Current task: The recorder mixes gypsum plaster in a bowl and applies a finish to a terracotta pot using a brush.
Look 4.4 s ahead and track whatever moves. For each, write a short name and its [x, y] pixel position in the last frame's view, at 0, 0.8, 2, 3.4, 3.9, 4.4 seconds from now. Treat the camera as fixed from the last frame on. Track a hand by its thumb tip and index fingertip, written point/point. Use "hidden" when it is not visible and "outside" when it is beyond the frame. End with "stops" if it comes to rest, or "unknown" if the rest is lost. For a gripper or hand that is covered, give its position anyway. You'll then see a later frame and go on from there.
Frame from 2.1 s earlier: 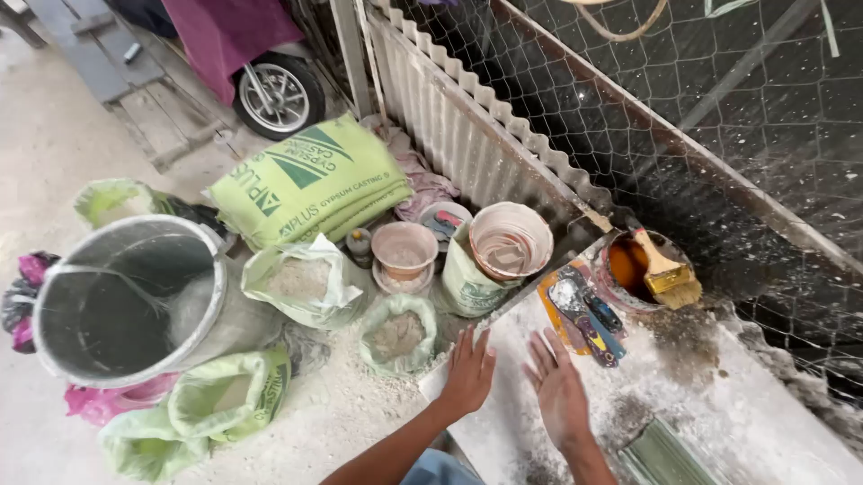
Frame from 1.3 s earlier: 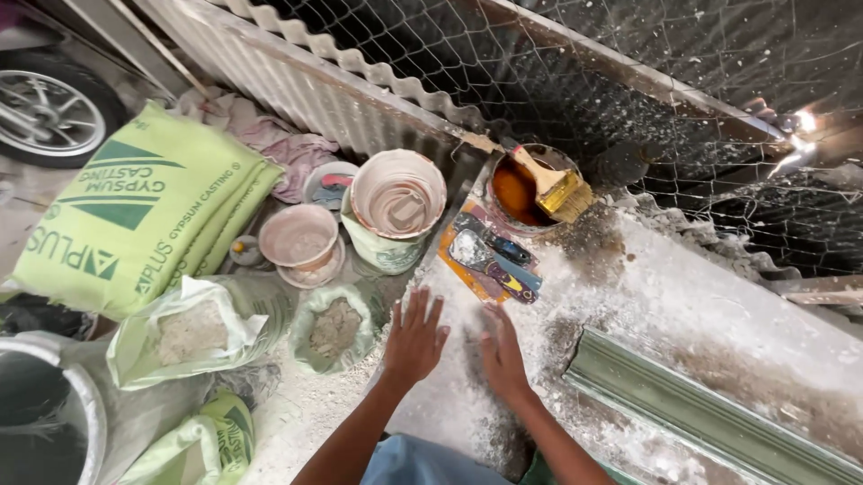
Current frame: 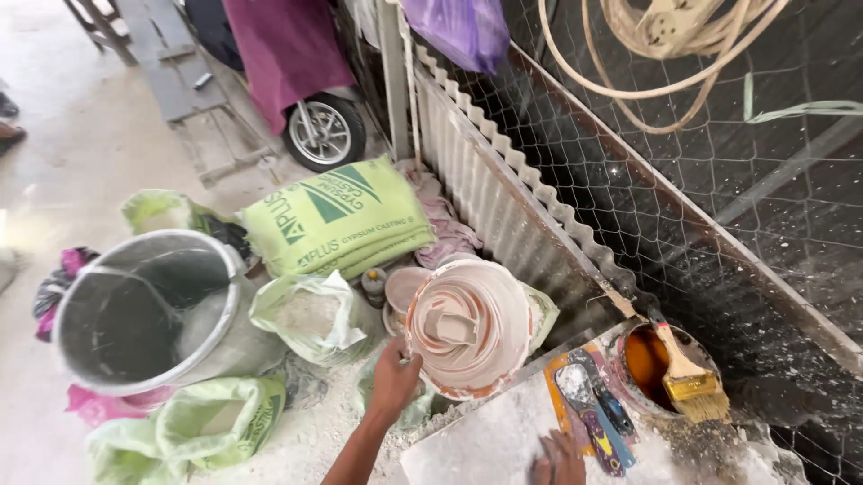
plaster-coated orange mixing bucket: [468, 329] outside outside stops
white plastic scoop: [453, 327] outside outside outside outside outside
left hand: [417, 357]/[410, 355] outside outside/[464, 476] outside/[470, 452] outside outside
right hand: [542, 454]/[545, 434] outside outside/[515, 459] outside outside outside

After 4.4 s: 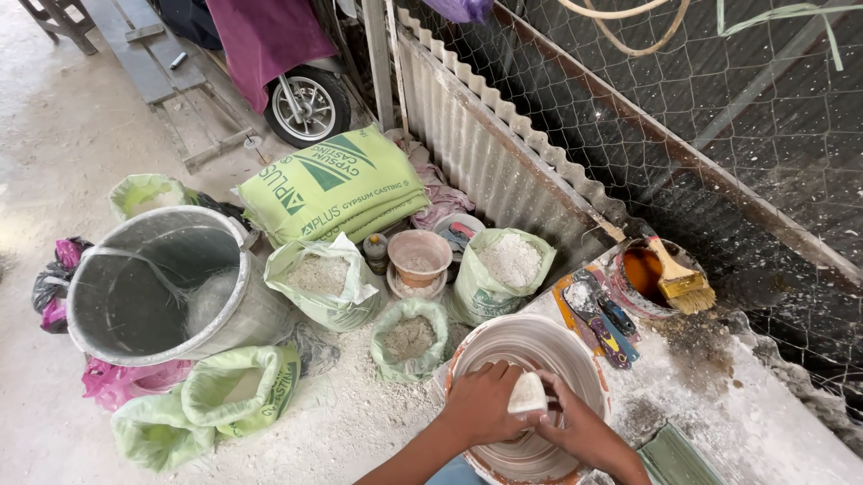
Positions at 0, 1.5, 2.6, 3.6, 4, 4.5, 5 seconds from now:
white plastic scoop: [526, 393] [498, 407] [522, 370] [505, 369] [499, 380] stops
purple-handled putty knife: [593, 319] [596, 328] [468, 301] [444, 372] [423, 382] [457, 423] [425, 390]
left hand: [540, 416]/[519, 371] [590, 354]/[603, 342] [458, 339]/[452, 303] [440, 433]/[437, 400] [427, 427]/[418, 388] [452, 467]/[445, 440] [436, 439]/[416, 407]
right hand: [531, 415]/[533, 368] [525, 432]/[523, 382] [531, 394]/[549, 350] [516, 400]/[525, 356] [510, 407]/[511, 359] [518, 391]/[511, 333] [522, 389]/[514, 332]

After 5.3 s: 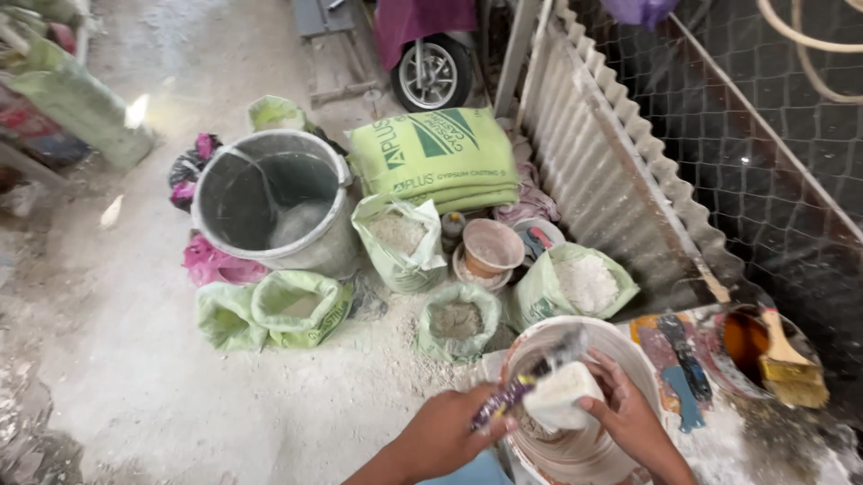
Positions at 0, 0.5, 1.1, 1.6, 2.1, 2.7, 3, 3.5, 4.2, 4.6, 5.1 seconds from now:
plaster-coated orange mixing bucket: [580, 401] [580, 401] [580, 401] [580, 401] [580, 401] [580, 401] [560, 407] [550, 380] [552, 389] [559, 390] [561, 381]
white plastic scoop: [562, 396] [568, 389] [575, 389] [637, 368] [727, 401] [678, 429] [691, 452] stops
purple-handled putty knife: [529, 379] [507, 372] [502, 345] [538, 315] [605, 309] [650, 376] [663, 404] stops
left hand: [512, 426]/[504, 398] [498, 430]/[485, 399] [497, 390]/[495, 382] [533, 371]/[533, 366] [572, 333]/[572, 303] [599, 353]/[611, 356] [591, 308]/[600, 325] [557, 351]/[563, 313] [497, 342]/[490, 296] [533, 318]/[519, 298] [514, 355]/[519, 323]
right hand: [580, 390]/[592, 344] [589, 396]/[599, 351] [586, 402]/[609, 359] [686, 387]/[648, 361] [802, 430]/[762, 402] [698, 408]/[718, 414] [617, 450]/[633, 433] [610, 378]/[626, 350] [618, 403]/[636, 378] [613, 409]/[623, 386] [615, 358]/[623, 328]

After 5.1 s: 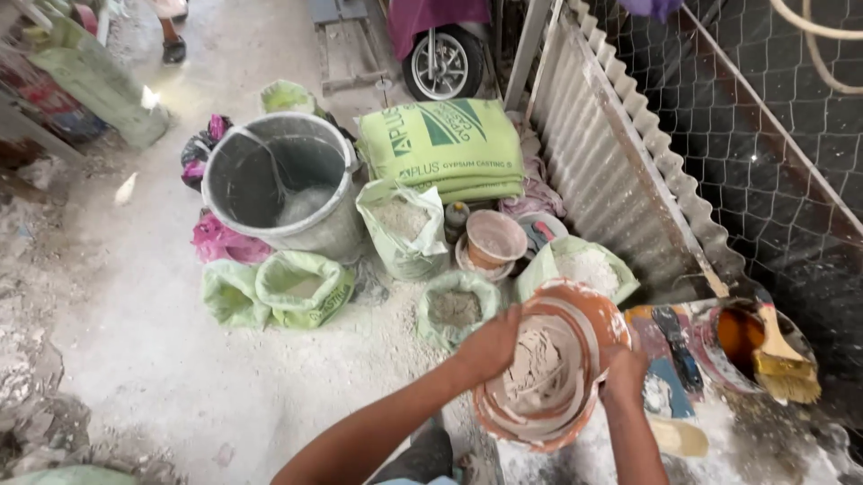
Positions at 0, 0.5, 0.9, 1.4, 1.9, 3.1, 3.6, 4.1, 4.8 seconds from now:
plaster-coated orange mixing bucket: [550, 365] [546, 378] [546, 384] [543, 386] [536, 392] [539, 383] stops
purple-handled putty knife: [655, 395] [655, 395] [655, 395] [655, 395] [655, 395] hidden [588, 403] [557, 366] [571, 407]
left hand: [506, 338]/[513, 308] [480, 352]/[450, 321] [520, 315]/[504, 294] [492, 361]/[496, 325] [479, 353]/[472, 325] [485, 348]/[482, 317] [570, 381]/[576, 372] [570, 364]/[572, 341] [576, 406]/[590, 393]
right hand: [606, 348]/[616, 320] [598, 394]/[613, 376] [599, 407]/[614, 376] [611, 375]/[618, 349] [582, 433]/[593, 408] [597, 375]/[606, 358] [576, 426]/[574, 411] [640, 385]/[681, 365] [627, 368]/[606, 349]

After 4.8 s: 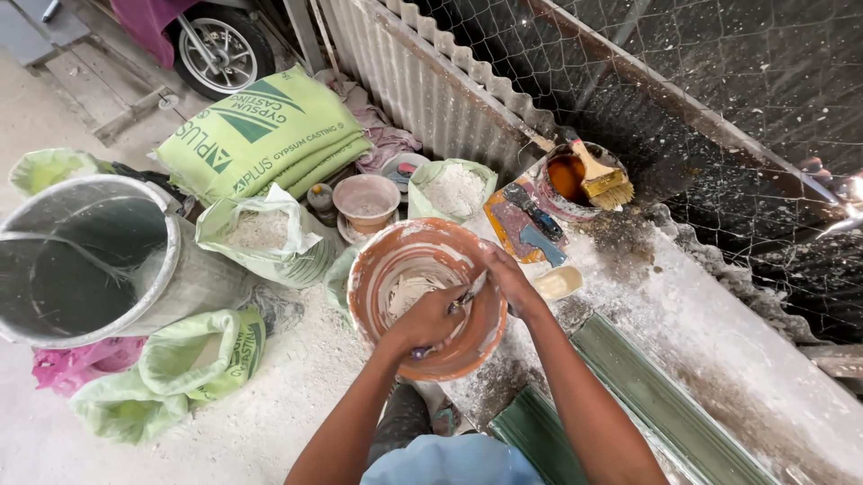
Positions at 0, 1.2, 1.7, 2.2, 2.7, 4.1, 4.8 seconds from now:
plaster-coated orange mixing bucket: [427, 300] [425, 316] [417, 280] [411, 269] [407, 272] [407, 284] [405, 279]
purple-handled putty knife: [456, 307] [437, 322] [405, 299] [380, 280] [404, 258] hidden [410, 241]
left hand: [460, 303]/[468, 285] [442, 327]/[453, 310] [383, 258]/[383, 248] [368, 270]/[369, 271] [391, 289]/[401, 280] [426, 292]/[430, 289] [433, 279]/[438, 251]
right hand: [488, 247]/[471, 241] [458, 248]/[448, 243] [410, 214]/[408, 218] [419, 205]/[418, 210] [403, 208]/[406, 211] [393, 229]/[394, 220] [408, 218]/[409, 212]

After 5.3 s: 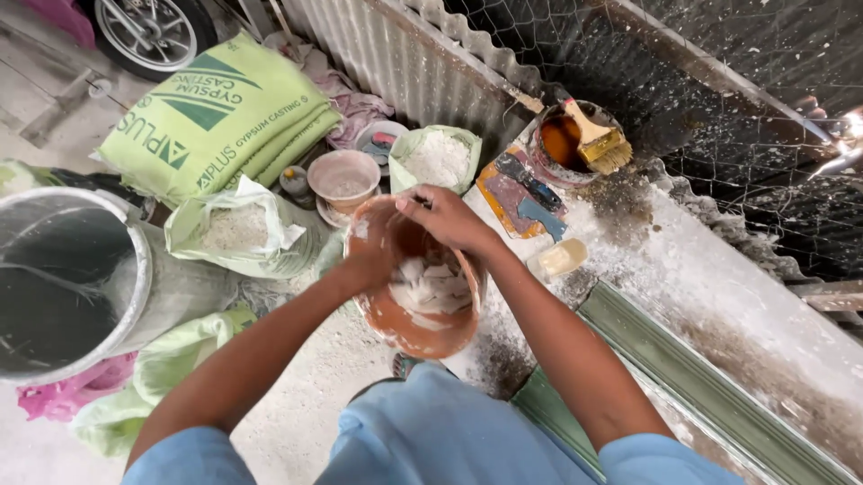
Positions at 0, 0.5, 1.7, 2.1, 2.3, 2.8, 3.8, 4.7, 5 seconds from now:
plaster-coated orange mixing bucket: [414, 276] [419, 280] [462, 280] [471, 277] [471, 280] [467, 286] [451, 271] [447, 244] [448, 248]
purple-handled putty knife: [405, 271] hidden [494, 261] [496, 305] [500, 285] [478, 310] [460, 307] [441, 232] [435, 207]
left hand: [390, 251]/[391, 227] [425, 258]/[422, 226] [489, 231]/[494, 231] [513, 254]/[515, 245] [516, 248]/[520, 246] [503, 267]/[502, 257] [478, 273]/[479, 276] [413, 218]/[419, 211] [410, 221]/[413, 209]
right hand: [400, 205]/[399, 205] [396, 216]/[395, 211] [471, 226]/[456, 213] [489, 230]/[473, 214] [491, 228]/[472, 211] [463, 237]/[446, 225] [433, 215]/[424, 205] [468, 184]/[474, 170] [453, 187]/[454, 173]

